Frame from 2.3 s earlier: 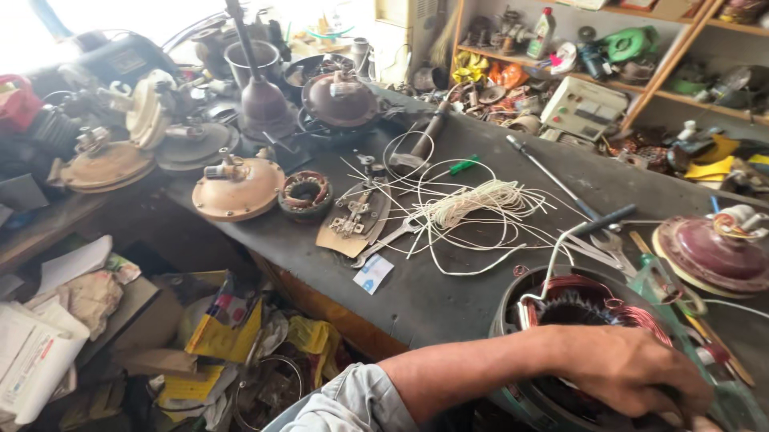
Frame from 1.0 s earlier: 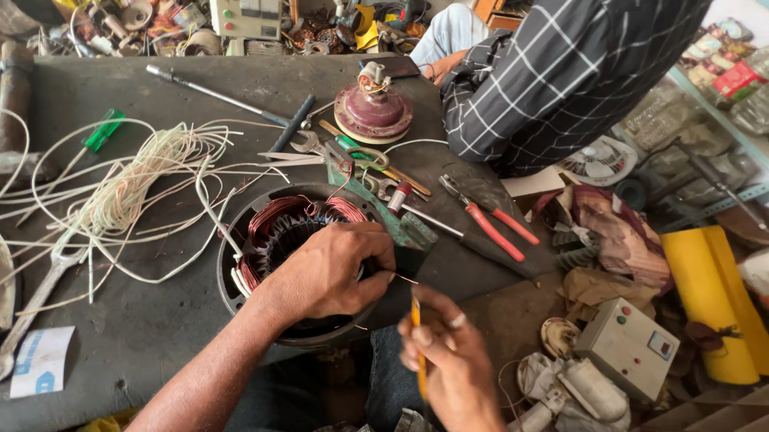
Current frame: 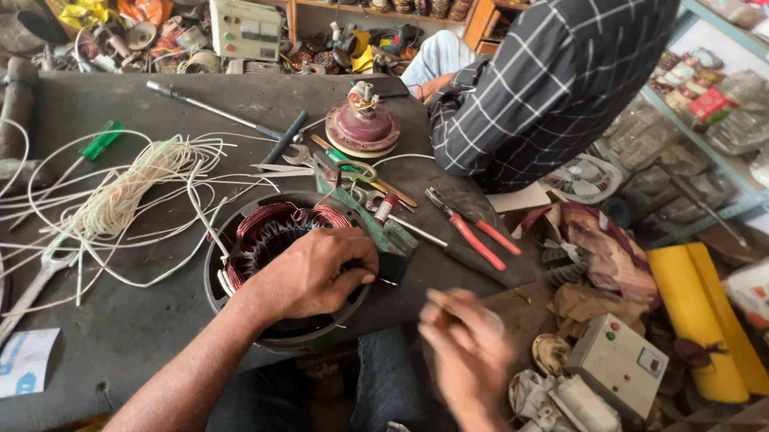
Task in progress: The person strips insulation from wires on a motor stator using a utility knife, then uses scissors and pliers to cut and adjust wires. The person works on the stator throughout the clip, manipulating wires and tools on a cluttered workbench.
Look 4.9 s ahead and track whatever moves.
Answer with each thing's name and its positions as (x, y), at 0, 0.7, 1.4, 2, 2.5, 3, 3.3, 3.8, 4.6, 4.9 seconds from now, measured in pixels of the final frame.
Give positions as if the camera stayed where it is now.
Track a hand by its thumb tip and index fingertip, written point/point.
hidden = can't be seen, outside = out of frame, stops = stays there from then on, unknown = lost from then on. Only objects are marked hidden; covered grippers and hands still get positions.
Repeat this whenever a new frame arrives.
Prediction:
orange-handled blade knife: (442, 326) (458, 295) (414, 278) (418, 283) (476, 310) (453, 344) (453, 334) (434, 292) (434, 174) (402, 241)
left hand: (366, 279)/(366, 271) (365, 283)/(369, 274) (364, 282)/(368, 275) (364, 284)/(368, 277) (362, 288)/(363, 278) (341, 263)/(341, 227) (335, 265)/(332, 204) (346, 259)/(345, 221) (342, 245)/(359, 226) (344, 228)/(359, 208)
right hand: (423, 321)/(436, 289) (420, 308)/(411, 300) (432, 283)/(421, 262) (408, 292)/(414, 267) (458, 320)/(471, 300) (423, 360)/(440, 339) (420, 353)/(430, 330) (385, 313)/(379, 279) (396, 136)/(399, 120) (401, 172)/(400, 151)

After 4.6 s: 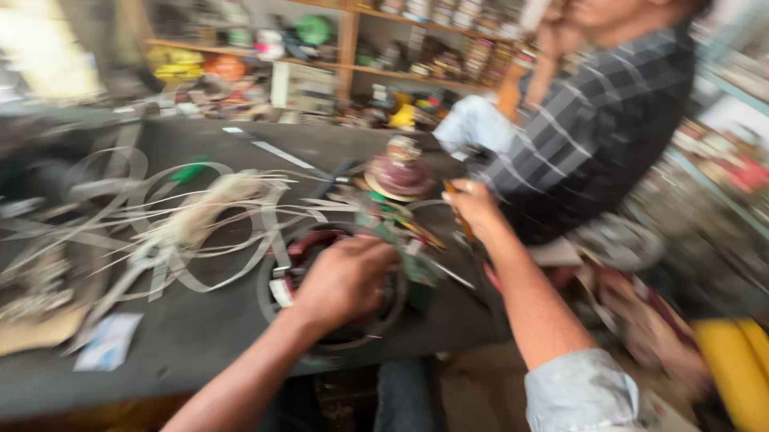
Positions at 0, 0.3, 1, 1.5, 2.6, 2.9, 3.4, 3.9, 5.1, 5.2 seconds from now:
orange-handled blade knife: (461, 216) (452, 263) (454, 258) (442, 261) stops
long white insulation sleeve: (427, 203) (427, 203) (427, 203) (420, 210) (511, 257) (492, 327) (465, 326) (485, 343) (475, 340) (473, 335)
left hand: (377, 274)/(393, 259) (381, 258)/(395, 242) (231, 298)/(221, 288) (240, 300)/(233, 290) (413, 430)/(415, 391) (452, 386)/(446, 352) (359, 388)/(371, 372) (338, 353)/(346, 345) (361, 357)/(372, 337) (362, 358)/(376, 335)
right hand: (430, 187)/(433, 173) (432, 218)/(432, 200) (430, 232)/(431, 224) (416, 211)/(401, 201) (528, 265)/(534, 254) (500, 342)/(504, 327) (425, 371)/(420, 355) (428, 371)/(426, 355) (401, 361)/(400, 347) (403, 360)/(401, 344)

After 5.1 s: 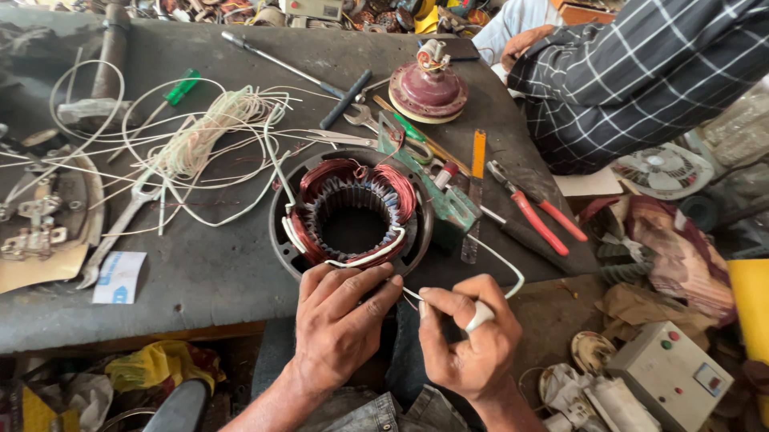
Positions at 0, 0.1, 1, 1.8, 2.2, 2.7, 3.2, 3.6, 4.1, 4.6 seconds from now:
green-handled scissors: (382, 146) (382, 146) (382, 146) (397, 144) (419, 123) (604, 389) (508, 351) (558, 258) (468, 196) (468, 196)
long white insulation sleeve: (517, 286) (515, 281) (514, 260) (511, 301) (509, 238) (537, 261) (543, 253) (555, 238) (565, 220) (565, 220)
short white sleeve piece: hidden hidden hidden hidden hidden hidden hidden (489, 334) (446, 337) (464, 342)
left hand: (384, 297)/(397, 278) (386, 298)/(402, 276) (421, 309)/(427, 293) (459, 321)/(448, 321) (419, 295)/(415, 295) (470, 324)/(470, 320) (484, 316)/(476, 313) (486, 341)/(486, 330) (440, 343)/(441, 340) (383, 326)/(375, 315)
right hand: (428, 302)/(428, 290) (431, 301)/(430, 286) (453, 318)/(456, 288) (404, 168)/(402, 142) (423, 131)/(435, 118) (584, 409)/(608, 372) (503, 381)/(522, 347) (537, 300)/(571, 279) (455, 358)/(445, 329) (448, 351)/(453, 340)

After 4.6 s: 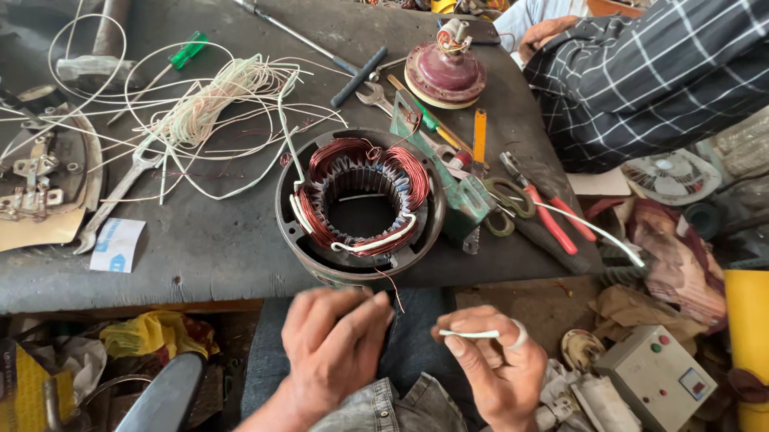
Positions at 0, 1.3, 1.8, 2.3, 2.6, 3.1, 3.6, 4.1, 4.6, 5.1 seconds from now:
short white sleeve piece: (469, 334) (442, 316) (395, 287) (391, 281) (389, 276) (394, 259) (400, 244) (395, 245) (401, 238) (321, 232)
left hand: (391, 312)/(384, 301) (409, 293)/(400, 281) (356, 285)/(327, 241) (354, 278)/(339, 242) (364, 268)/(381, 233) (370, 269)/(386, 232) (380, 261)/(386, 232) (386, 261)/(384, 226) (385, 261)/(381, 224) (394, 264)/(365, 227)
right hand: (452, 341)/(458, 331) (423, 312)/(436, 301) (390, 279)/(397, 267) (387, 272)/(394, 268) (394, 282)/(405, 275) (409, 260)/(419, 246) (420, 236)/(416, 229) (415, 235)/(414, 235) (424, 229)/(428, 213) (499, 190)/(459, 169)

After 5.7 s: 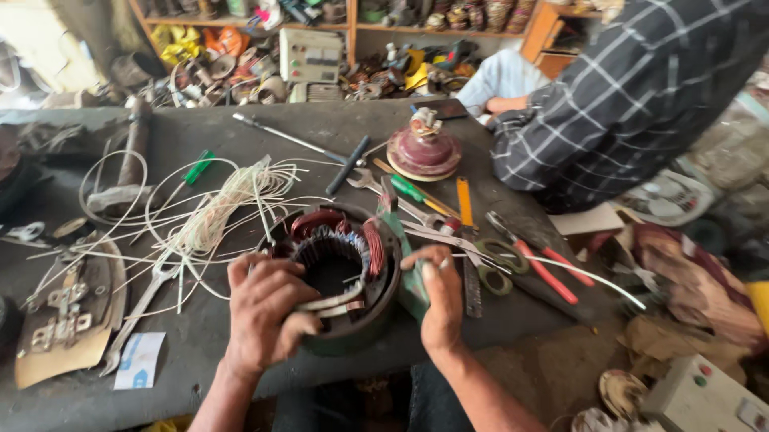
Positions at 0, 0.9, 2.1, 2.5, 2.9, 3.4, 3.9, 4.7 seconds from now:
green-handled scissors: (471, 248) (464, 249) hidden (610, 325) (491, 249) (488, 241) stops
long white insulation sleeve: (571, 268) (571, 268) (504, 248) (499, 272) (479, 316) (431, 287) (414, 286) (425, 283)
left hand: (327, 315)/(312, 289) (414, 426)/(393, 409) (626, 279)/(614, 287) (535, 327)/(550, 304) (463, 379)/(461, 370) (380, 335)/(359, 306) (374, 316)/(367, 298) (396, 299)/(398, 274)
right hand: (427, 266)/(410, 263) (487, 284)/(489, 236) (676, 334)/(675, 310) (594, 337)/(602, 317) (510, 366)/(498, 314) (467, 283)/(463, 275) (435, 283)/(436, 275) (422, 286)/(424, 277)

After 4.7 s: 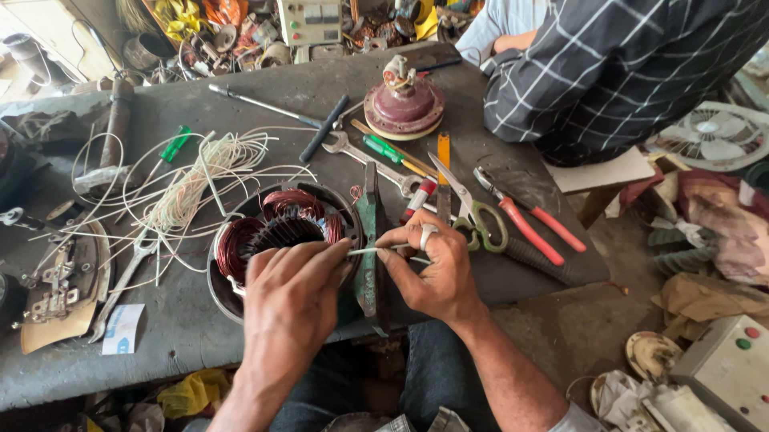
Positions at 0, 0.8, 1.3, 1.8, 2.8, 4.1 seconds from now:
green-handled scissors: (469, 204) (469, 204) (469, 204) (470, 202) (515, 313) (422, 204)
long white insulation sleeve: (375, 250) (402, 241) (413, 257) (448, 259) (473, 228) hidden
left hand: (344, 267)/(344, 241) (355, 268)/(373, 234) (395, 285)/(384, 243) (453, 343)/(453, 337) (463, 267)/(461, 264) (428, 375)/(431, 367)
right hand: (380, 253)/(381, 242) (398, 247)/(407, 212) (433, 258)/(459, 213) (479, 219)/(497, 205) (516, 351)/(542, 305) (455, 262)/(455, 254)

